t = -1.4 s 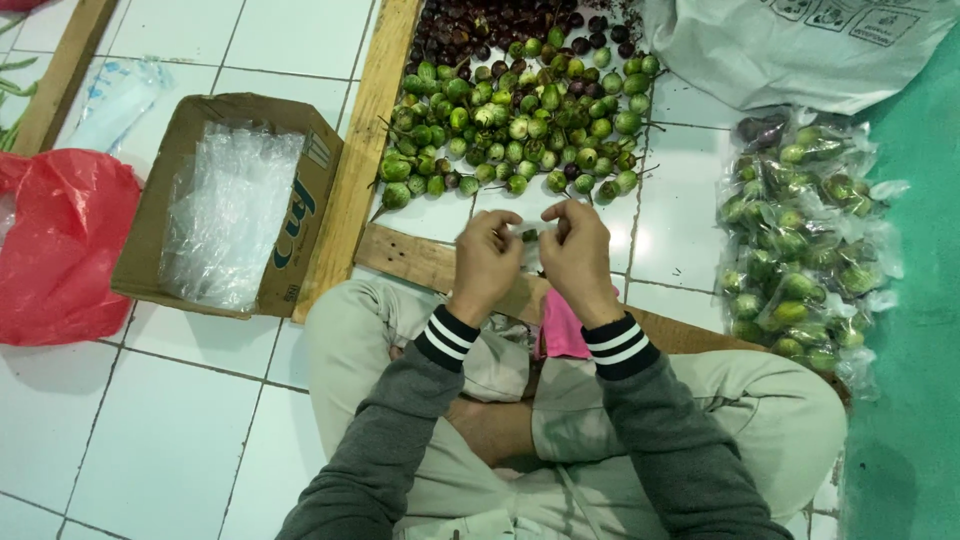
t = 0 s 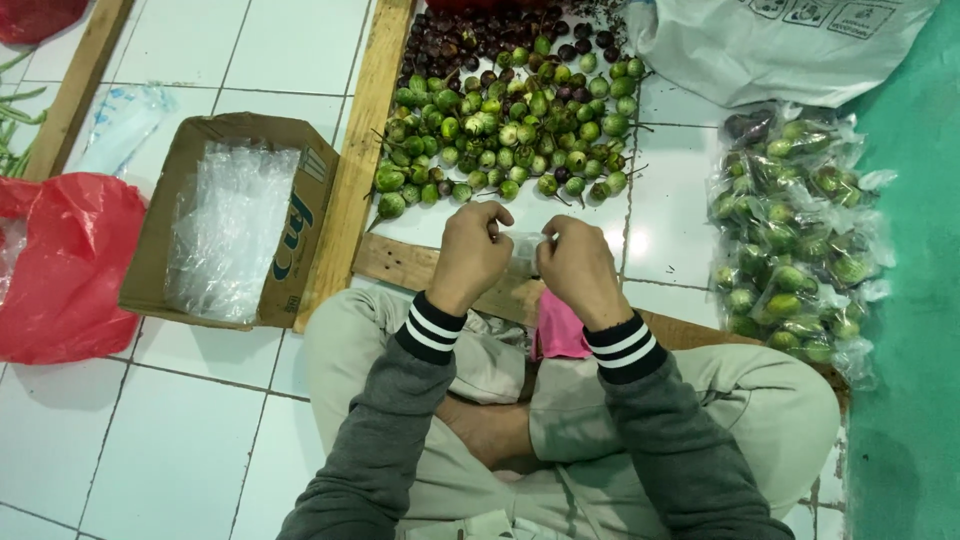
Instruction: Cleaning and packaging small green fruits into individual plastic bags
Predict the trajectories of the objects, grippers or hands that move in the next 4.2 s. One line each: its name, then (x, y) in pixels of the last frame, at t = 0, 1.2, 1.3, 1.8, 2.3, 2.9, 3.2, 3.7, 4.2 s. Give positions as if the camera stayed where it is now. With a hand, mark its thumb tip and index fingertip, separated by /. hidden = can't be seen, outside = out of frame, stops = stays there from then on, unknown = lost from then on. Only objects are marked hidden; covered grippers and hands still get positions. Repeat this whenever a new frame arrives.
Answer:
small clear plastic bag of green fruits: (523, 255) (524, 244) (525, 242) (548, 270) (471, 307) (687, 333) (517, 315) (491, 263) (502, 284)
left hand: (498, 239)/(509, 226) (498, 211)/(514, 201) (501, 217)/(506, 182) (560, 242)/(564, 259) (512, 271)/(510, 287) (579, 279)/(604, 274) (528, 289)/(543, 276) (488, 245)/(489, 236) (500, 270)/(500, 268)
right hand: (547, 245)/(543, 238) (538, 236)/(539, 241) (535, 234)/(535, 240) (563, 195)/(571, 225) (526, 263)/(521, 273) (570, 268)/(566, 269) (525, 276)/(534, 271) (492, 266)/(489, 244) (503, 272)/(506, 263)

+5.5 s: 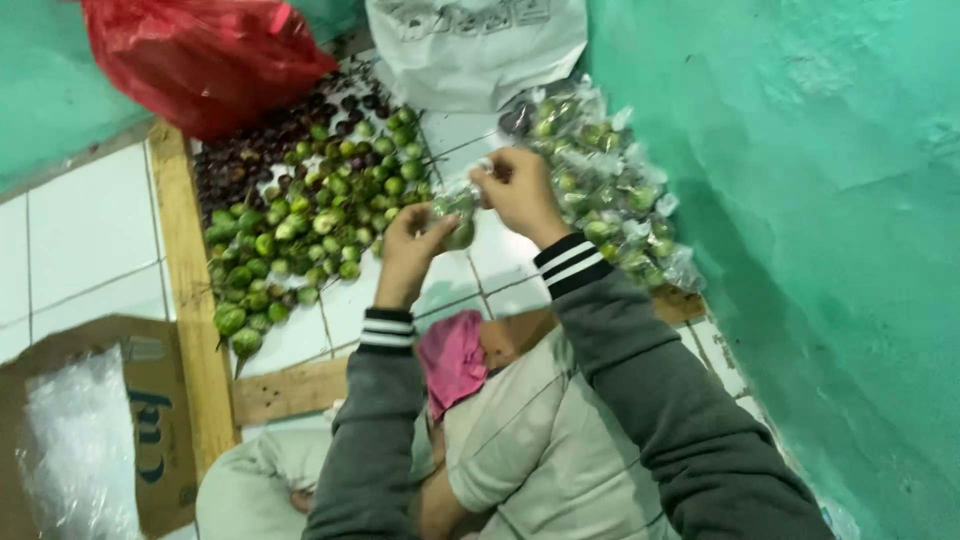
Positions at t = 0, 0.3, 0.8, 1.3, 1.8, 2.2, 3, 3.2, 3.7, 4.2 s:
small clear plastic bag of green fruits: (456, 218) (550, 148) (597, 154) (567, 147) (563, 168) stops
pink cloth: (451, 360) (451, 360) (451, 360) (451, 360) (451, 360) (441, 376) (387, 371) (379, 379) (387, 326) (369, 354)
left hand: (453, 218)/(434, 207) (536, 146)/(516, 146) (595, 172)/(589, 149) (422, 307)/(419, 290) (403, 380)/(396, 373) (412, 385)/(412, 369) (365, 376)/(365, 376) (343, 365)/(341, 371) (366, 360)/(349, 334) (331, 352)/(335, 336)
right hand: (474, 173)/(481, 169) (576, 122)/(579, 127) (609, 157)/(621, 154) (558, 150)/(582, 140) (421, 339)/(441, 310) (425, 358)/(420, 328) (354, 354)/(369, 358) (364, 354)/(365, 349) (369, 297)/(376, 310) (342, 296)/(350, 362)

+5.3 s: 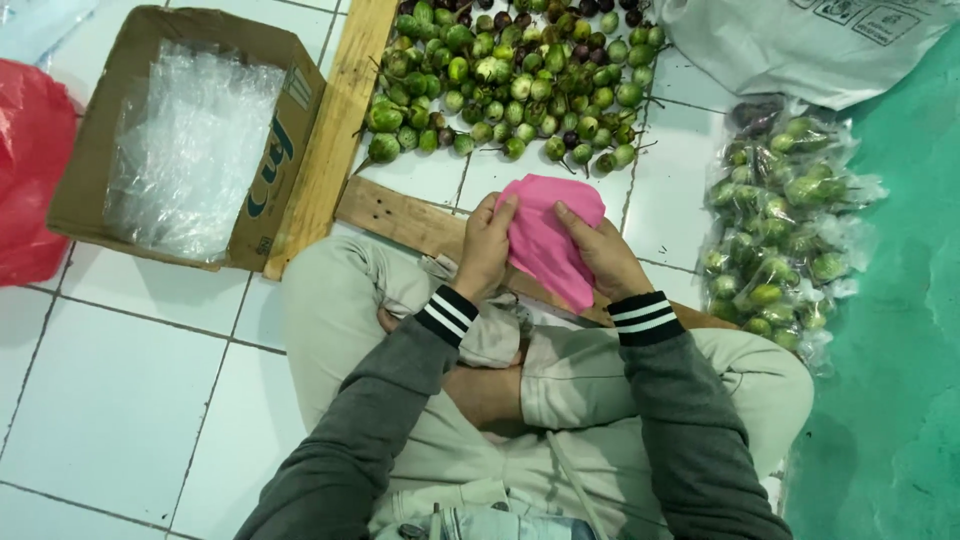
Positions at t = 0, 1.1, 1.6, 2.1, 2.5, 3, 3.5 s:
pink cloth: (550, 234) (539, 230) (544, 214) (537, 215) (530, 207) (539, 184) (544, 186)
round green fruit: (386, 116) (386, 116) (386, 116) (386, 110) (380, 107) (505, 195) (539, 206)
left hand: (519, 191)/(526, 205) (527, 204)/(522, 207) (449, 167)/(436, 166) (398, 137)/(373, 98) (391, 130)/(372, 108) (531, 216)/(518, 184) (556, 236)/(538, 182)
right hand: (552, 201)/(548, 210) (539, 226)/(542, 221) (552, 209)/(553, 207) (549, 202)/(547, 203) (544, 185)/(541, 191) (541, 187)/(536, 178) (548, 175)/(538, 194)

